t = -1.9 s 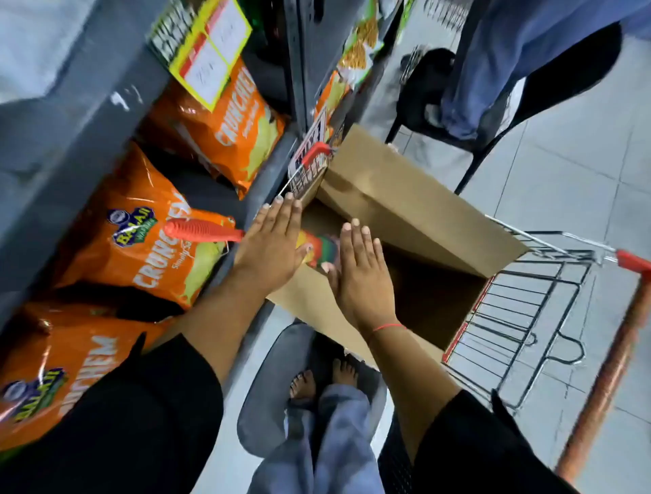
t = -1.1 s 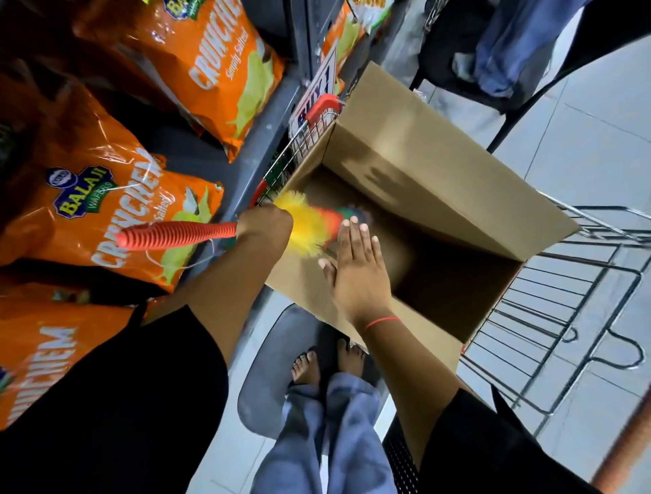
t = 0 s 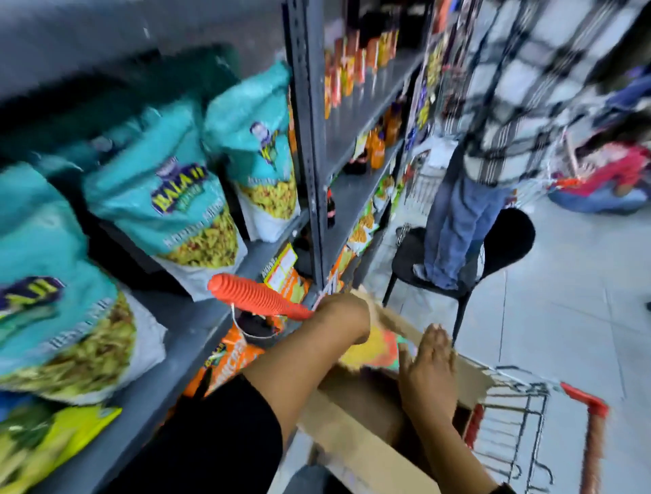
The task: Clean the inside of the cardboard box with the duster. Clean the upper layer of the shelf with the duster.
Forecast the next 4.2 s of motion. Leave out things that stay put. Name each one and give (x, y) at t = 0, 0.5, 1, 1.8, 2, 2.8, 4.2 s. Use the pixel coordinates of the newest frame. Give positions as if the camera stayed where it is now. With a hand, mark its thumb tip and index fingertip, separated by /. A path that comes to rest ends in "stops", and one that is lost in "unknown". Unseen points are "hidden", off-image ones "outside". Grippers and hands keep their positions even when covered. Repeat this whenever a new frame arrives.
rainbow feather duster with red handle: (361, 338) (328, 45) hidden hidden hidden hidden hidden
left hand: (350, 323)/(348, 315) (309, 93)/(313, 61) unknown
right hand: (403, 344)/(437, 323) (368, 209)/(415, 182) outside outside outside outside unknown

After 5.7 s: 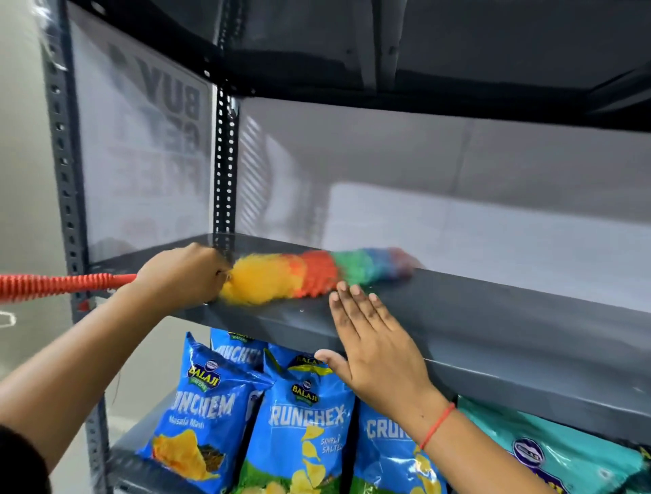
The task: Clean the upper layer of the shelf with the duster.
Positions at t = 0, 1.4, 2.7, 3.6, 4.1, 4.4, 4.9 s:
rainbow feather duster with red handle: (234, 279) (116, 274) (100, 280) (235, 283) (305, 294) (332, 268) (403, 277)
left hand: (220, 267)/(217, 282) (72, 277)/(84, 283) (55, 277)/(69, 292) (222, 275)/(216, 288) (297, 283)/(304, 288) (326, 255)/(334, 255) (393, 264)/(400, 275)
right hand: (319, 345)/(342, 303) (241, 349)/(258, 273) (205, 322)/(228, 262) (331, 336)/(355, 272) (364, 350)/(384, 284) (369, 341)/(396, 281) (438, 348)/(470, 319)

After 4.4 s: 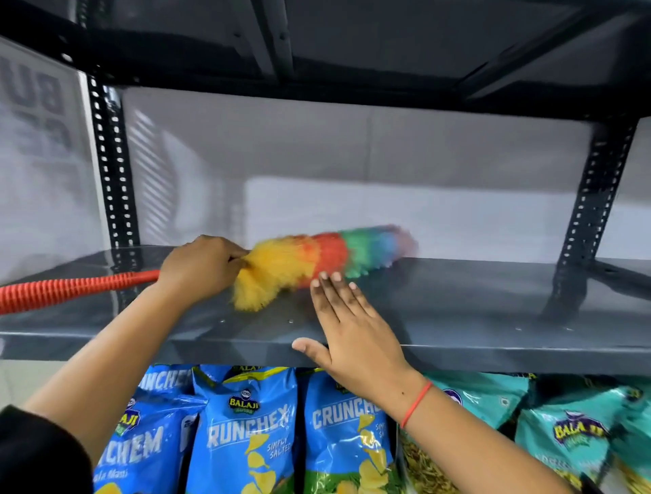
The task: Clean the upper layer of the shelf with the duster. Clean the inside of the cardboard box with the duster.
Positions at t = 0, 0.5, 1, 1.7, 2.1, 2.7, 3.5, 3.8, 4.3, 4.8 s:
rainbow feather duster with red handle: (250, 269) (323, 266) (368, 267) (431, 294) (478, 285) (478, 271) outside outside outside outside
left hand: (242, 256)/(251, 255) (312, 255)/(321, 265) (360, 256)/(358, 268) (429, 285)/(417, 296) (475, 277)/(473, 289) (468, 265)/(460, 266) outside outside outside outside
right hand: (292, 339)/(314, 273) (360, 331)/(386, 296) (391, 331)/(413, 299) (521, 322)/(521, 311) (522, 323)/(518, 307) (562, 341)/(592, 296) outside outside outside outside

